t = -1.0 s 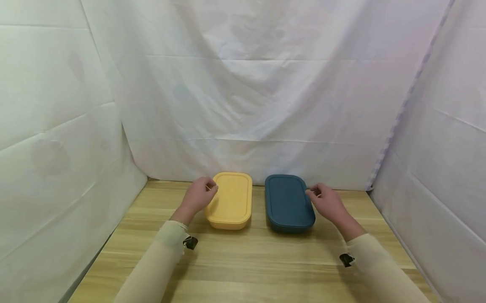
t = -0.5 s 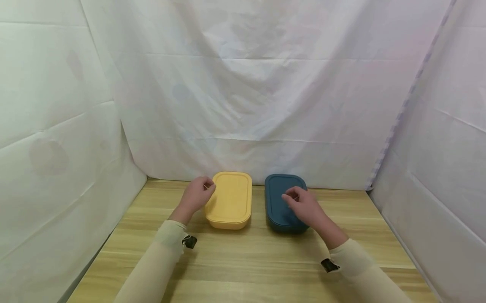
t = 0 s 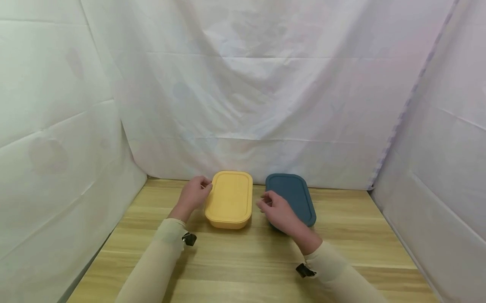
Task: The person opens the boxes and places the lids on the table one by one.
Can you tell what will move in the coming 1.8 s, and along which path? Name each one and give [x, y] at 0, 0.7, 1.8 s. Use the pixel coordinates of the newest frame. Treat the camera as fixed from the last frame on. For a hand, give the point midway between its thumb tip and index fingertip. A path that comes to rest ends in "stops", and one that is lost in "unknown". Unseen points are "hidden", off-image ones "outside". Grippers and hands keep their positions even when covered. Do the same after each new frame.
right hand: [259, 200] [249, 200] [248, 204]

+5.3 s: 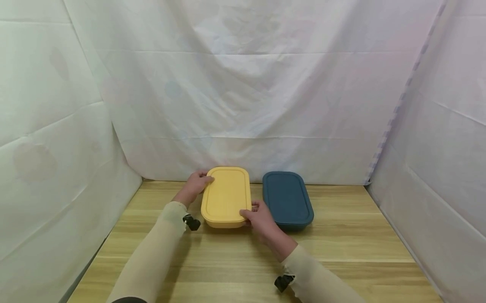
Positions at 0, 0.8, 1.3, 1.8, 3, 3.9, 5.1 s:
yellow lid: [227, 194] [227, 197] [227, 199] [228, 200] [231, 205] [232, 211] [233, 215]
yellow box base: [226, 226] [225, 230] [226, 233] [228, 234] [230, 240] [231, 247] [233, 252]
left hand: [213, 176] [211, 180] [211, 181] [212, 182] [214, 187] [214, 192] [215, 196]
right hand: [244, 208] [246, 213] [248, 215] [252, 216] [255, 221] [256, 226] [258, 231]

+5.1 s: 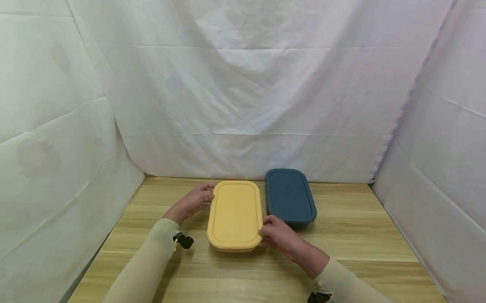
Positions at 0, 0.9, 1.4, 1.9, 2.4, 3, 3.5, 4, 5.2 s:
yellow lid: [235, 213] [237, 217] [236, 220] [237, 223] [237, 226] stops
yellow box base: [235, 250] [236, 255] [236, 258] [236, 262] [236, 265] [237, 267] stops
left hand: [217, 194] [218, 196] [217, 199] [216, 204] [216, 207] stops
right hand: [260, 229] [262, 233] [261, 236] [261, 240] [262, 243] [262, 245] [263, 247] [263, 247] [256, 240]

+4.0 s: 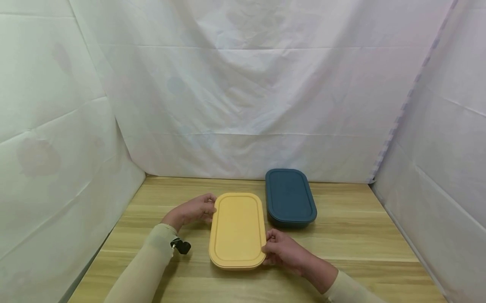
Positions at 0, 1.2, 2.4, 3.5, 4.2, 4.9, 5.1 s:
left hand: [217, 210] [217, 210] [221, 201] [230, 200] stops
right hand: [263, 247] [256, 239] [251, 239] stops

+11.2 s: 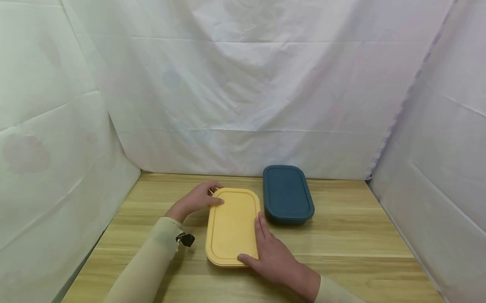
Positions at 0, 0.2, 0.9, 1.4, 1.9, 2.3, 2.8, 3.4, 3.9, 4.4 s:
yellow lid: [234, 225] [234, 225] [234, 225] [234, 224] [233, 224] [234, 223] [234, 222] [231, 219] [225, 215] [221, 214]
left hand: [225, 196] [225, 195] [224, 194] [224, 194] [223, 192] [224, 191] [224, 189] [218, 187] [209, 184] [206, 184]

